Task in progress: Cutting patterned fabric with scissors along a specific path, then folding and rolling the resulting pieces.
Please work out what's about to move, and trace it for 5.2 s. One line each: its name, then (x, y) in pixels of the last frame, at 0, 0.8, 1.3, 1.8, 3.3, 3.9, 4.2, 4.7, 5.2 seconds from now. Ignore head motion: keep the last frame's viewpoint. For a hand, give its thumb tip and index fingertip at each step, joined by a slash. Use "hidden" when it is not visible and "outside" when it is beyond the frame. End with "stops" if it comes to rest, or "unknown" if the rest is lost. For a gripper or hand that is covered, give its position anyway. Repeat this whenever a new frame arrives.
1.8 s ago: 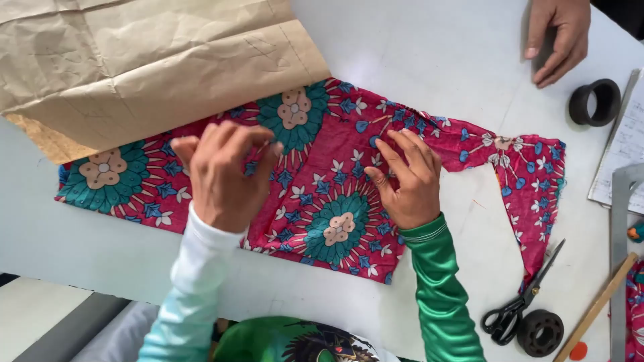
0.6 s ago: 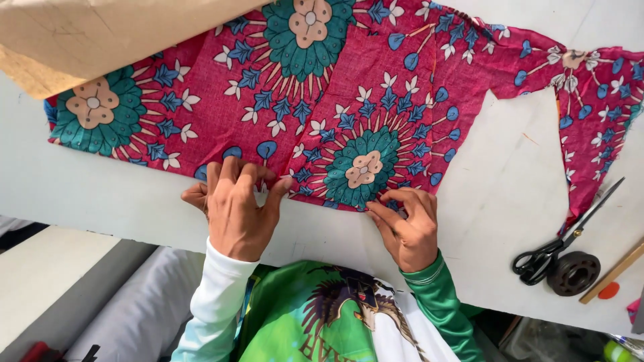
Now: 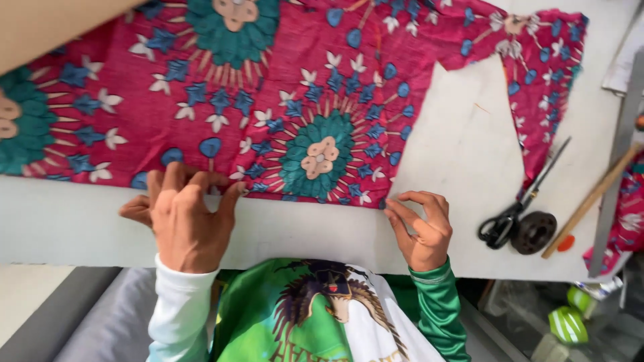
small pink floral fabric piece: (327, 116) (325, 122) (321, 127) (323, 122) (357, 137) (341, 126) (340, 132) (331, 126) (334, 121)
left hand: (242, 185)/(221, 183) (239, 191)/(221, 202) (236, 191)/(221, 196) (246, 194)/(221, 187) (381, 215)/(377, 216) (307, 59)/(294, 51) (310, 72)/(292, 64) (281, 40)/(269, 38) (266, 29)/(261, 27)
right hand: (388, 206)/(390, 199) (386, 208)/(380, 205) (378, 211)/(369, 208) (381, 32)/(391, 35) (430, 241)/(444, 226) (410, 214)/(412, 214) (413, 199)/(412, 193) (405, 150)/(406, 142) (410, 147)/(413, 135)

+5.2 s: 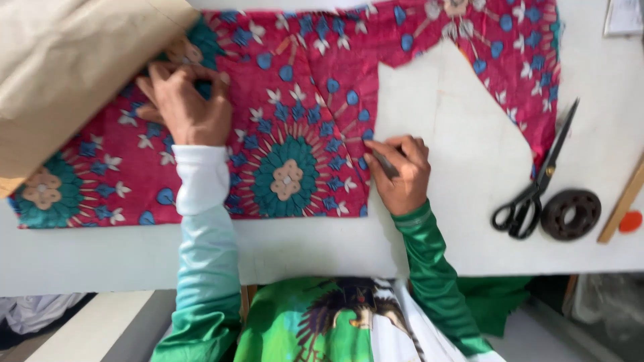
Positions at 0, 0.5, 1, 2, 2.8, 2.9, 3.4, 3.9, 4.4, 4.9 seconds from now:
small pink floral fabric piece: (292, 143) (288, 139) (286, 140) (277, 144) (280, 153) (280, 151) (277, 151) (284, 152) (289, 148) (286, 145)
left hand: (220, 80)/(214, 81) (211, 70)/(199, 76) (199, 67)/(189, 72) (213, 213)/(201, 220) (212, 224)/(205, 225) (213, 222)/(204, 223) (216, 226)/(201, 222) (210, 138)/(196, 142) (214, 77)/(186, 85) (210, 66)/(192, 72)
right hand: (367, 152)/(370, 140) (368, 151)/(370, 139) (368, 152)/(369, 140) (354, 214)/(352, 212) (360, 215)/(358, 216) (360, 215)/(359, 216) (364, 217)/(359, 215) (367, 207)/(365, 197) (353, 197)/(356, 181) (368, 202)/(366, 191)

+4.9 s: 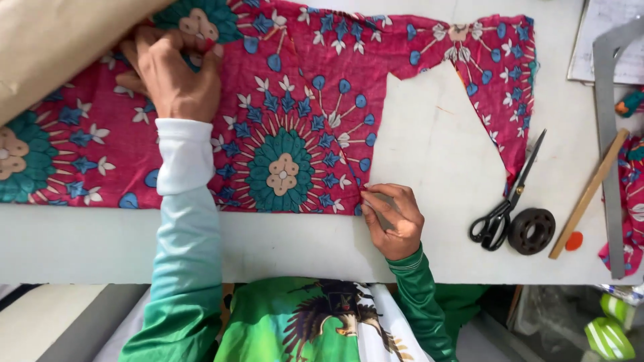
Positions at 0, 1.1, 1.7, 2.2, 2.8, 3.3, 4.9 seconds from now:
black tailor's scissors: (511, 201) (511, 201) (511, 201) (514, 204) (516, 244) (367, 303) hidden
small pink floral fabric piece: (284, 141) (268, 144) (277, 143) stops
left hand: (216, 50)/(197, 53) (172, 221)/(174, 223) (184, 219)/(189, 221) (326, 198)/(330, 187) (363, 212)/(345, 158) (359, 210)/(339, 153) (350, 214)/(334, 155)
right hand: (365, 202)/(363, 192) (348, 223)/(346, 219) (349, 224)/(347, 219) (487, 231)/(503, 223) (491, 278)/(523, 256) (363, 354)/(372, 312) unknown

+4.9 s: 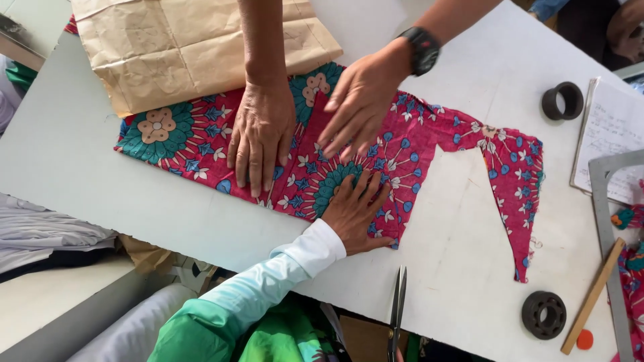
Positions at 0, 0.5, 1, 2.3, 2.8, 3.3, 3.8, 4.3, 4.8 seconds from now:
black tailor's scissors: hidden hidden (385, 344) (401, 311) (406, 308) (413, 303) (411, 296) (414, 284) (418, 272)
left hand: (392, 241)/(388, 188) (392, 244)/(387, 189) (393, 249)/(388, 188) (408, 241)/(400, 189) (407, 240)/(400, 188) stops

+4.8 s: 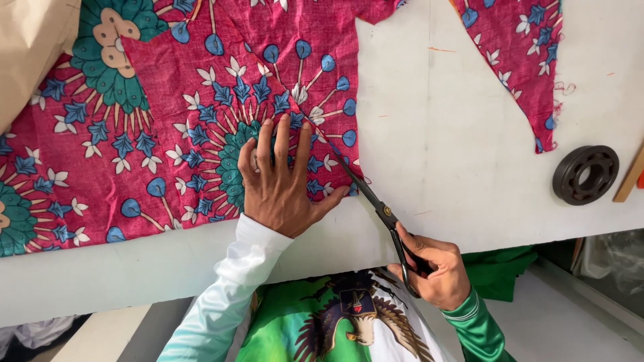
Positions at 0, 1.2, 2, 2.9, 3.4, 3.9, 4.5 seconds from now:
black tailor's scissors: (385, 213) (379, 206) (372, 195) (369, 186) (362, 177) (357, 171) (351, 164)
right hand: (391, 266)/(398, 222) (394, 253)/(392, 214) (378, 249)/(383, 199) (378, 241)/(380, 189) (371, 231)/(372, 179) (367, 225)/(368, 172) (361, 218)/(361, 166)

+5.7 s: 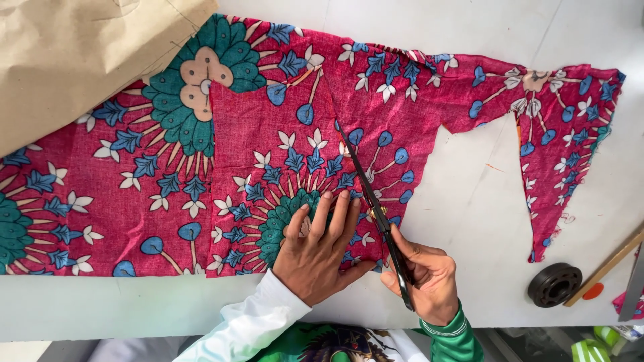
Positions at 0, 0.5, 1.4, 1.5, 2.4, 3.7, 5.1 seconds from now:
black tailor's scissors: (380, 219) (380, 209) (378, 197) (375, 196) (377, 180) (393, 162) (489, 23)
left hand: (376, 262)/(358, 201) (373, 265)/(358, 202) (371, 263)/(358, 199) (371, 262)/(356, 200) (375, 261)/(360, 198) (371, 260)/(361, 199) (361, 237)/(370, 199)
right hand: (382, 273)/(393, 225) (384, 271)/(394, 220) (377, 263)/(391, 211) (379, 259)/(388, 211) (384, 247)/(391, 194) (413, 231)/(413, 179) (593, 31)/(516, 6)

